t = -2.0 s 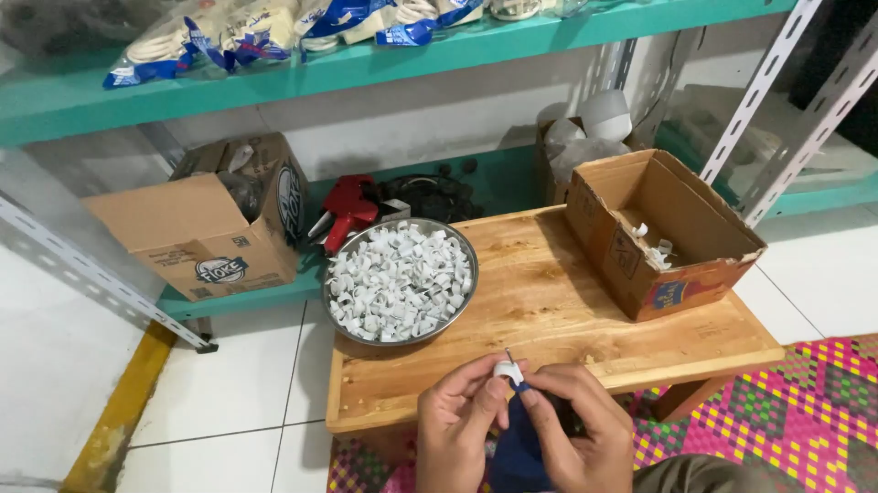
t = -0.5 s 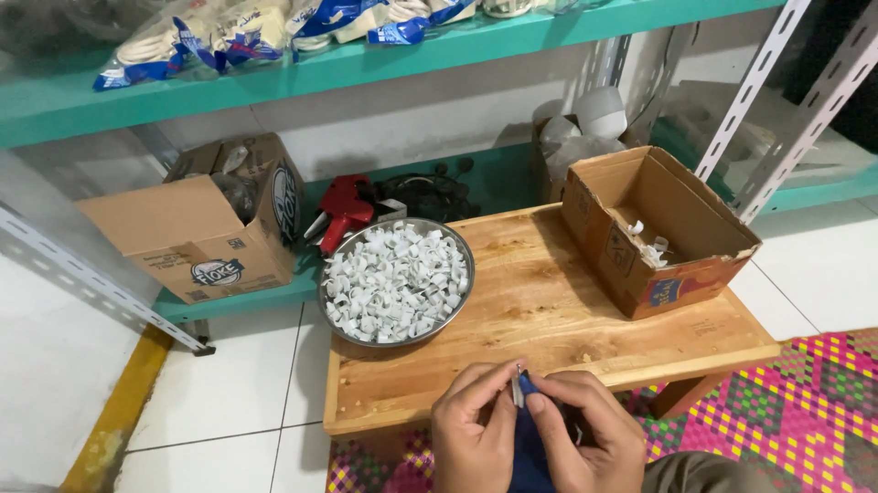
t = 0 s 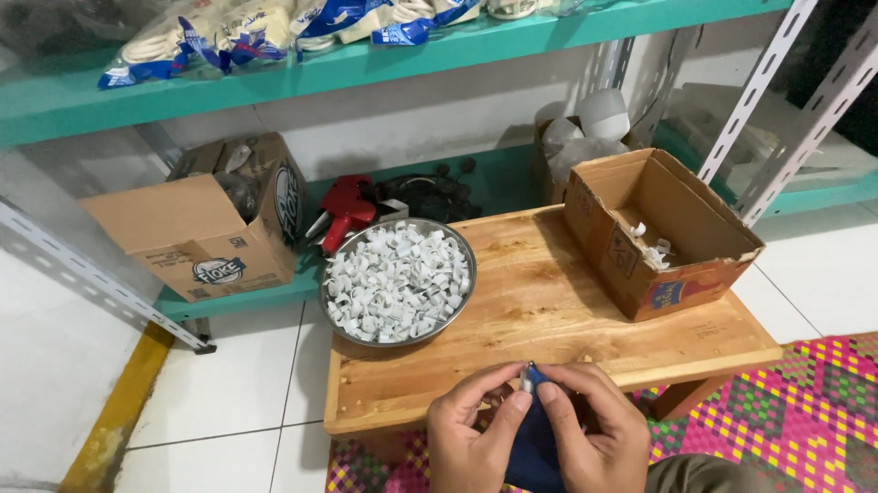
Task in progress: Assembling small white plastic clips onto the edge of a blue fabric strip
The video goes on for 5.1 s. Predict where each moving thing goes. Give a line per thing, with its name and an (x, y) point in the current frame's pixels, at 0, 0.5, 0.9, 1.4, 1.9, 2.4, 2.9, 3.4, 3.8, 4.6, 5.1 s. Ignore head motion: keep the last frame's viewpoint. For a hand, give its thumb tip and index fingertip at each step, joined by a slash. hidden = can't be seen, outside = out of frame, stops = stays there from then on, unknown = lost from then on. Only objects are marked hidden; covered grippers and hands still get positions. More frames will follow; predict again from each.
blue fabric cloth: (534, 449) (525, 448) (529, 450) (526, 440) (526, 445) (529, 446) (519, 455) (522, 456) (519, 454) (523, 450) (516, 440)
small white plastic clip: (527, 385) (515, 386) (516, 383) (513, 382) (509, 379) (512, 387) (501, 379) (513, 386) (512, 383) stops
left hand: (523, 392)/(525, 366) (505, 389)/(518, 368) (523, 394)/(518, 369) (513, 390)/(511, 370) (506, 390)/(505, 371) (512, 391)/(518, 377) (495, 380)/(508, 372) (506, 385)/(523, 372) (512, 392)/(510, 362) (513, 391)/(512, 373) (514, 389)/(513, 378)
right hand: (543, 386)/(539, 370) (532, 395)/(533, 376) (536, 393)/(534, 379) (538, 392)/(530, 378) (536, 398)/(531, 385) (539, 395)/(530, 381) (528, 405)/(522, 391) (529, 409)/(523, 386) (531, 404)/(530, 395) (535, 395)/(535, 385) (527, 392)/(529, 378)

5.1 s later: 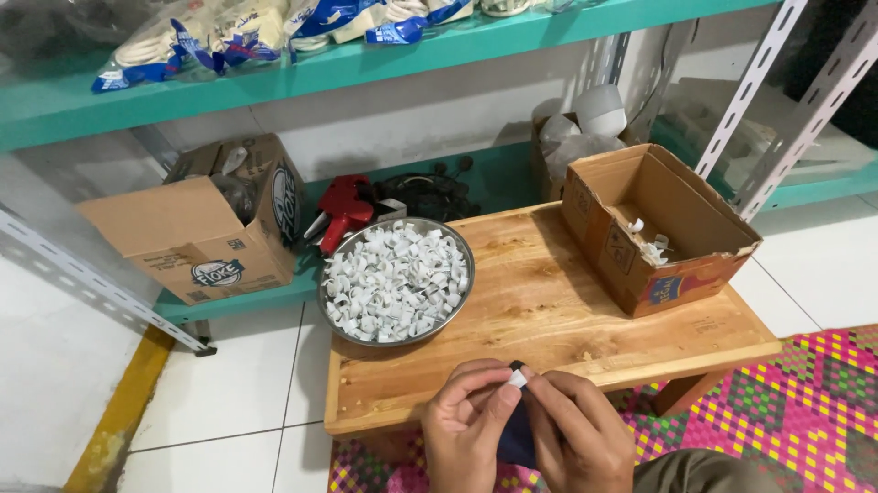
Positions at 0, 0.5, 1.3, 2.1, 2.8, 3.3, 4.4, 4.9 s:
blue fabric cloth: (516, 438) (513, 441) (518, 444) (528, 438) (527, 433) (532, 444) (519, 442) (559, 423)
small white plastic clip: (517, 378) (515, 378) (516, 370) (520, 371) (511, 372) (521, 374) (516, 370) (553, 344)
left hand: (514, 388)/(512, 376) (511, 386)/(506, 370) (511, 385)/(509, 367) (512, 383)/(507, 369) (503, 381)/(500, 365) (520, 387)/(520, 364) (512, 378)/(516, 363) (549, 352)/(555, 336)
right hand: (526, 391)/(528, 377) (525, 393)/(522, 375) (535, 398)/(524, 372) (536, 381)/(527, 366) (538, 373)/(533, 355) (535, 390)/(529, 370) (529, 393)/(523, 375) (575, 362)/(566, 346)

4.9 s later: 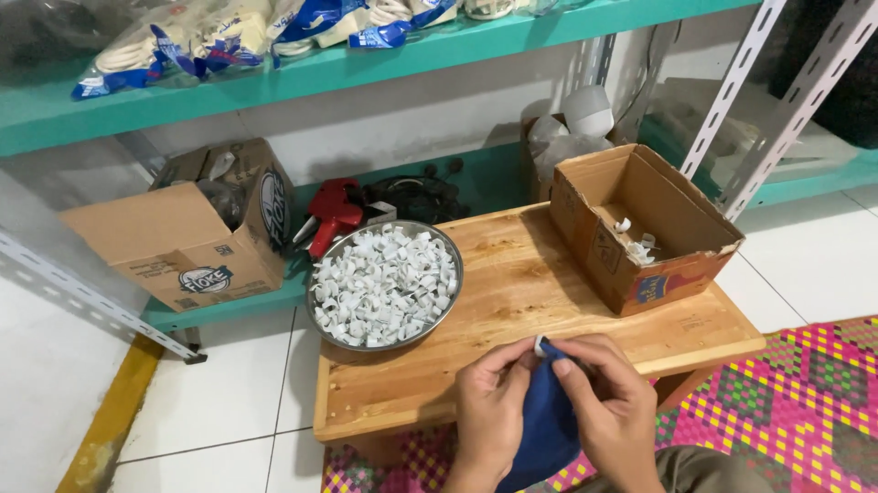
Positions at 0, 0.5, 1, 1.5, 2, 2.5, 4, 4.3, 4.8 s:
blue fabric cloth: (545, 425) (625, 371) (630, 380) (535, 394) (498, 401) (499, 401) (508, 421) (507, 410) (504, 415)
small white plastic clip: (539, 345) (636, 244) hidden hidden hidden hidden hidden hidden hidden
small white plastic clip: hidden hidden hidden hidden (441, 298) (440, 300) (498, 353) stops
left hand: (535, 354)/(541, 338) (629, 245)/(627, 235) (648, 253)/(651, 245) (464, 297)/(468, 297) (436, 308)/(436, 302) (444, 297)/(435, 303) (496, 357)/(498, 341) (503, 360)/(503, 343) (494, 362)/(495, 345)
right hand: (560, 364)/(551, 348) (664, 254)/(664, 240) (664, 257)/(663, 244) (502, 293)/(495, 285) (459, 300)/(453, 292) (463, 306)/(456, 298) (523, 369)/(522, 349) (511, 368)/(513, 353) (507, 374)/(507, 360)

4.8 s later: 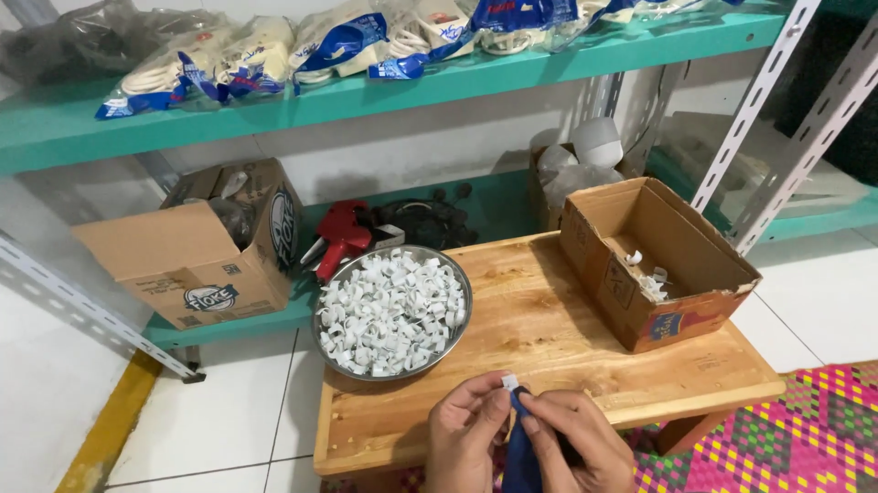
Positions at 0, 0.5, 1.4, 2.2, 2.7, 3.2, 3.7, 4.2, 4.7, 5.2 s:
blue fabric cloth: (520, 455) (522, 463) (531, 459) (528, 461) (526, 466) (524, 460) (526, 467) (524, 468) (528, 473) (530, 472)
small white plastic clip: (510, 382) (512, 385) (513, 397) (517, 400) (514, 394) (511, 395) (514, 395) (509, 392) (504, 401) (510, 405)
left hand: (507, 395)/(508, 377) (505, 393)/(509, 373) (513, 398)/(526, 378) (509, 399)/(528, 384) (501, 392)/(523, 387) (499, 393)/(519, 384) (505, 397)/(529, 396) (496, 394)/(532, 393) (503, 398)/(536, 398) (516, 398)/(510, 376)
right hand: (524, 410)/(524, 396) (525, 419)/(528, 404) (543, 408)/(542, 387) (541, 406)/(539, 386) (536, 416)/(531, 399) (530, 415)/(532, 397) (532, 417)/(537, 394) (521, 421)/(524, 403) (523, 426)/(527, 411) (534, 421)/(536, 405)

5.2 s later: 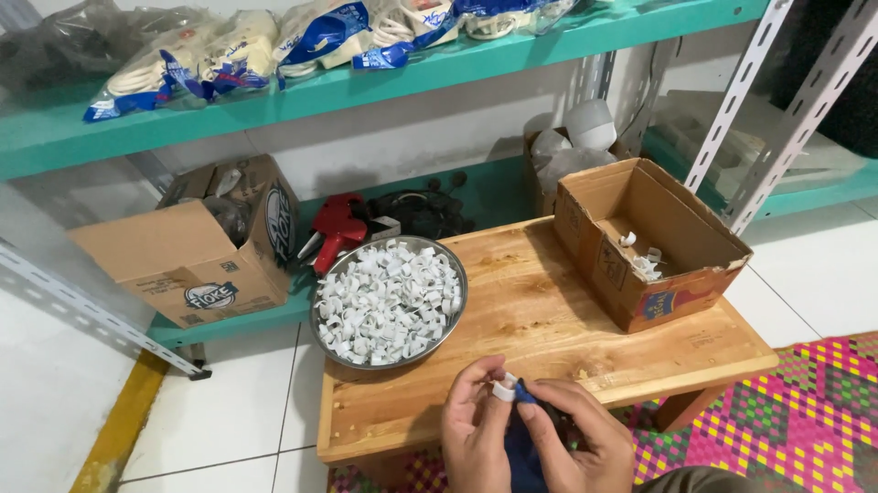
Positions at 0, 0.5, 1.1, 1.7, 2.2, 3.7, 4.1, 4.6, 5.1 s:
blue fabric cloth: (523, 452) (535, 451) (543, 457) (531, 459) (535, 457) (526, 457) (530, 457) (527, 457) (523, 449)
small white plastic clip: (503, 389) (517, 386) (522, 403) (511, 392) (518, 398) (514, 388) stops
left hand: (509, 382)/(503, 360) (518, 398)/(512, 375) (523, 403)/(523, 395) (509, 404)/(502, 394) (516, 407)/(515, 390) (502, 387)/(505, 369) (518, 396)/(512, 363) (507, 392)/(513, 370) (515, 398)/(516, 371)
right hand: (525, 402)/(527, 387) (535, 402)/(537, 388) (539, 396)/(527, 386) (548, 405)/(541, 390) (541, 413)/(536, 391) (539, 405)/(534, 395) (532, 409)/(532, 392) (538, 403)/(537, 386) (530, 400)/(531, 390)

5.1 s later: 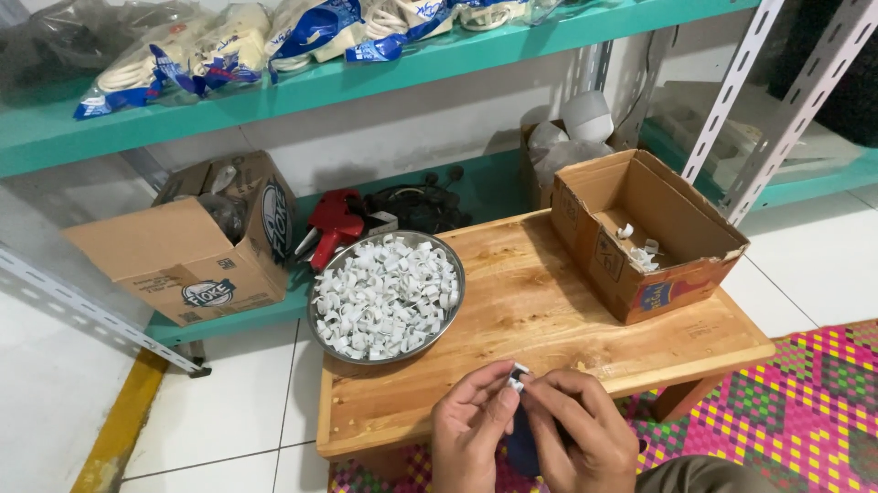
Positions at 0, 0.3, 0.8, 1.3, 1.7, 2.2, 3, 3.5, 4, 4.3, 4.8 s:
blue fabric cloth: (521, 441) (519, 452) (524, 450) (527, 450) (531, 440) (523, 452) (528, 448) (534, 454) (537, 462) (527, 461) (546, 433)
small white plastic clip: (517, 378) (518, 377) (523, 376) (524, 378) (522, 377) (519, 378) (513, 375) (510, 389) (525, 392) (516, 387) (527, 356)
left hand: (513, 391)/(514, 364) (515, 388)/(515, 359) (520, 390)/(523, 360) (519, 390)/(524, 363) (519, 389)/(519, 361) (521, 390)/(517, 365) (513, 383)/(518, 364) (498, 380)/(508, 374) (510, 386)/(522, 379) (504, 380)/(515, 372) (521, 364)/(523, 343)
right hand: (528, 392)/(528, 382) (523, 399)/(514, 377) (539, 398)/(526, 378) (532, 395)/(518, 380) (534, 389)/(528, 375) (538, 376)/(540, 373) (526, 395)/(526, 384) (535, 401)/(531, 391) (541, 397)/(542, 390) (529, 397)/(523, 390) (563, 378)/(568, 349)

